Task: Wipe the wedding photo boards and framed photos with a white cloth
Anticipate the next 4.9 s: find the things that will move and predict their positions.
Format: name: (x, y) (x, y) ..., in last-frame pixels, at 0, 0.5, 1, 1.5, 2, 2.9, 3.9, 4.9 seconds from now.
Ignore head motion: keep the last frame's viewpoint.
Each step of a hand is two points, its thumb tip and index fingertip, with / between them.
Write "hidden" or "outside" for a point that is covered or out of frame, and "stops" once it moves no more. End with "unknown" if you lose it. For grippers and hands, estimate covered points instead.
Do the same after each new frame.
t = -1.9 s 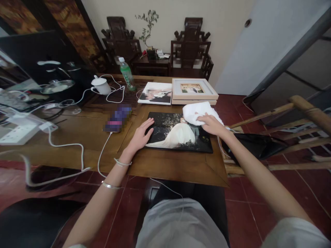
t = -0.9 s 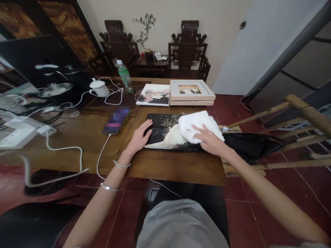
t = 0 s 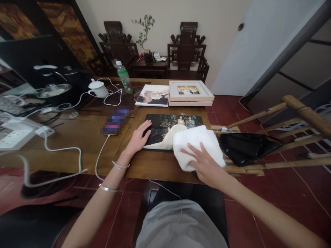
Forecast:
white folded cloth: (198, 147) (187, 118) (189, 131) (184, 133) (185, 116) (180, 122) (176, 141) (164, 138)
left hand: (151, 130)/(154, 123) (152, 130)/(154, 123) (152, 130)/(154, 124) (152, 130)/(154, 124) (152, 130)/(154, 123) (152, 130)/(154, 123) (152, 130)/(155, 123) (146, 126)/(149, 117)
right hand: (202, 167)/(187, 169) (189, 132)/(177, 129) (190, 147)/(176, 144) (188, 149)/(173, 148) (183, 127)/(173, 123) (180, 136)/(168, 133) (179, 161)/(166, 162) (165, 156)/(154, 159)

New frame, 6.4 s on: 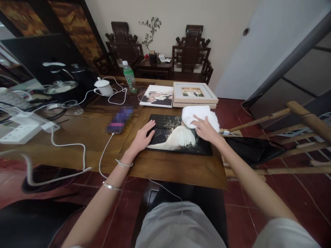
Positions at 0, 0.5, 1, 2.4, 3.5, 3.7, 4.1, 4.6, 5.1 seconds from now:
white folded cloth: (200, 118) (203, 146) (202, 117) (164, 141) (223, 138) (212, 153) (221, 133) (205, 137) (200, 121)
dark wedding photo board with white back: (179, 134) (178, 133) (179, 134) (180, 135) (194, 117) (188, 124) (177, 137) stops
left hand: (156, 130)/(158, 124) (155, 130)/(157, 124) (155, 130)/(157, 124) (140, 121)/(141, 115) (157, 133)/(161, 132) (153, 126)/(155, 127) (151, 125)/(153, 127) (155, 131)/(149, 125) (155, 132)/(155, 123)
right hand: (198, 129)/(188, 126) (210, 167)/(197, 168) (202, 128)/(192, 124) (155, 165)/(152, 161) (212, 124)/(231, 120) (214, 135)/(228, 131) (219, 148)/(214, 150) (204, 151)/(192, 149) (198, 133)/(186, 128)

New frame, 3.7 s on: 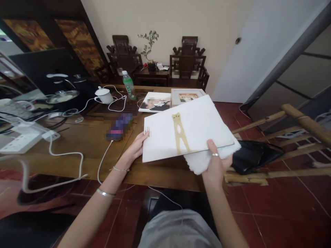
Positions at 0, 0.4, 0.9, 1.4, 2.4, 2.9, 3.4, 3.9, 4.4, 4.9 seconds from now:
white folded cloth: (209, 158) (218, 138) (203, 142) (197, 126) (194, 122) (203, 156) (196, 127) (200, 146) (197, 130) (199, 141)
dark wedding photo board with white back: (186, 129) (176, 142) (177, 141) (175, 141) stops
right hand: (210, 139)/(224, 135) (217, 153)/(212, 154) (203, 156)/(191, 154) (196, 137)/(184, 133) (192, 130)/(182, 126) (204, 174)/(190, 173) (194, 138)/(184, 134) (200, 162)/(187, 160) (196, 142)/(185, 138) (199, 156)/(186, 153)

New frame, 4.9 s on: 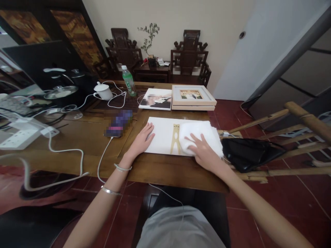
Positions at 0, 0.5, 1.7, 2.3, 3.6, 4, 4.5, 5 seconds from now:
white folded cloth: (200, 138) (199, 130) (197, 123) (201, 143) (183, 145) (182, 126) (181, 153) (179, 123)
right hand: (200, 154)/(187, 151) (199, 144)/(187, 141) (197, 134)/(186, 131) (202, 159)/(188, 158) (178, 160)/(167, 159) (178, 138)/(167, 134) (170, 171)/(164, 169) (173, 133)/(164, 129)

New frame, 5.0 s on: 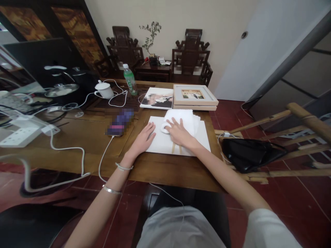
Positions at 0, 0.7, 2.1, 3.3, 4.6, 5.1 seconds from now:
white folded cloth: (180, 123) (176, 136) (165, 127) (186, 119) (203, 129) (205, 139)
left hand: (156, 133)/(157, 125) (154, 133)/(157, 125) (146, 125)/(150, 120) (155, 134)/(157, 127) stops
right hand: (174, 133)/(165, 128) (168, 149)/(159, 147) (157, 141)/(151, 137) (179, 123)/(171, 122) (204, 142)/(193, 140) (208, 155)/(194, 153)

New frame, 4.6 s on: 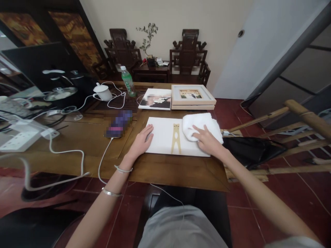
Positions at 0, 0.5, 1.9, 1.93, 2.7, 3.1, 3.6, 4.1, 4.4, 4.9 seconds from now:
white folded cloth: (202, 128) (203, 138) (200, 127) (199, 124) (207, 153) (197, 122) (199, 144) (193, 131) (188, 122) (185, 153)
right hand: (203, 141)/(191, 139) (207, 154)/(193, 153) (201, 139)/(190, 138) (200, 135)/(190, 134) (214, 173)/(199, 175) (196, 133)/(185, 130) (198, 161)/(184, 158) (192, 144)/(179, 141) (182, 131)/(171, 127) (178, 171)/(169, 170)

